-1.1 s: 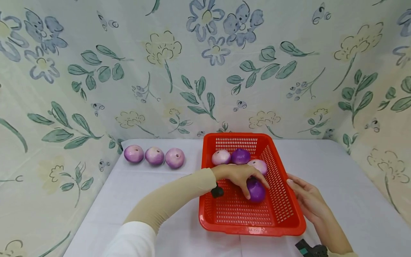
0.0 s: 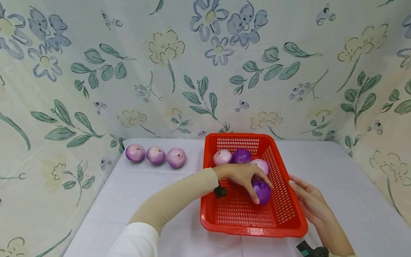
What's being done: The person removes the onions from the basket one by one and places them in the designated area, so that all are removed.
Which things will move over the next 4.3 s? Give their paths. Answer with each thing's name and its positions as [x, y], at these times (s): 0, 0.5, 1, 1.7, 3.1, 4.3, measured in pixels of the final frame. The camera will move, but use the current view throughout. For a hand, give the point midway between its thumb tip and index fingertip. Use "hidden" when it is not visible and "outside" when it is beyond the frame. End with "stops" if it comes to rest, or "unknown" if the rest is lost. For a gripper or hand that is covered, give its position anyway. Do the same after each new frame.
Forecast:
dark purple onion: [260, 192] [258, 177] [236, 164] [195, 164] [168, 185] [167, 184]
left hand: [270, 196] [269, 179] [247, 163] [204, 161] [176, 184] [190, 162]

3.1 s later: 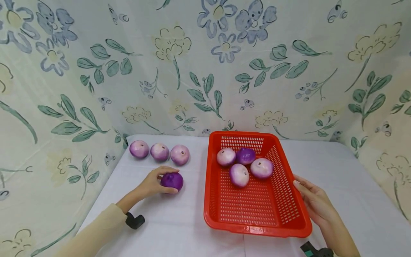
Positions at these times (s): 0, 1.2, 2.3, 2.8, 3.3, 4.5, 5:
pale purple onion: [240, 175] [240, 175] [240, 175] [240, 175] [242, 176] [242, 178] [246, 169]
left hand: [180, 181] [195, 160] [252, 166] [260, 167] [257, 173] [252, 179] [257, 170]

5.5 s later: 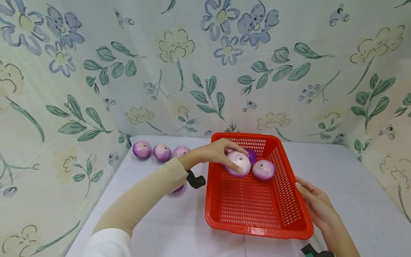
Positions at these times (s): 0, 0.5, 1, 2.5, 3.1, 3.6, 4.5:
pale purple onion: [238, 163] [216, 157] [196, 155] [152, 169] [149, 176] [151, 176] [153, 174]
left hand: [248, 163] [226, 156] [204, 153] [159, 166] [156, 173] [158, 173] [157, 167]

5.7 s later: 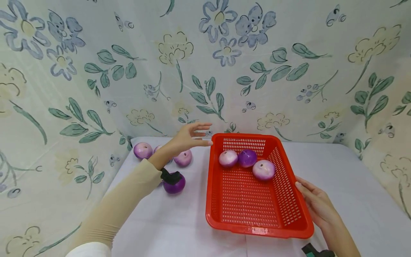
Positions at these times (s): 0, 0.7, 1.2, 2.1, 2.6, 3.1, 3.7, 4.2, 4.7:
pale purple onion: [263, 170] [263, 170] [264, 171] [266, 172] [264, 168] [255, 159] [223, 149] [191, 143] [160, 147]
left hand: [215, 134] [269, 153] [276, 165] [276, 174] [276, 168] [268, 159] [235, 149] [202, 140] [169, 144]

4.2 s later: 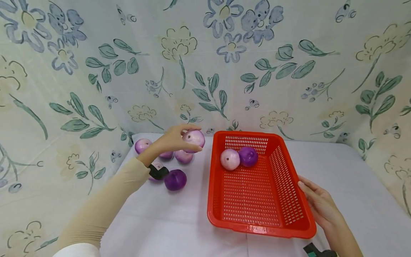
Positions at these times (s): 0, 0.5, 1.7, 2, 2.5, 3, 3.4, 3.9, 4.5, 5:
pale purple onion: [193, 141] [162, 145] [134, 163] [134, 164] [133, 166] stops
left hand: [204, 138] [171, 142] [142, 161] [142, 162] [141, 164] [139, 154] [151, 141] [189, 133] [242, 136] [257, 147]

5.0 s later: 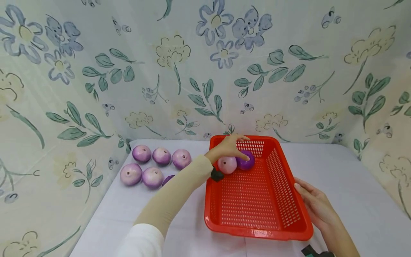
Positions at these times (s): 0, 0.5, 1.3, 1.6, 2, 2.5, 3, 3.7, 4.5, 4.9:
dark purple onion: [245, 160] [246, 160] [246, 162] [248, 160] [254, 152] [251, 153] [229, 158] [196, 173] [169, 207] [166, 215]
left hand: [253, 149] [255, 153] [256, 161] [258, 159] [263, 151] [260, 151] [236, 155] [201, 170] [174, 207] [171, 215]

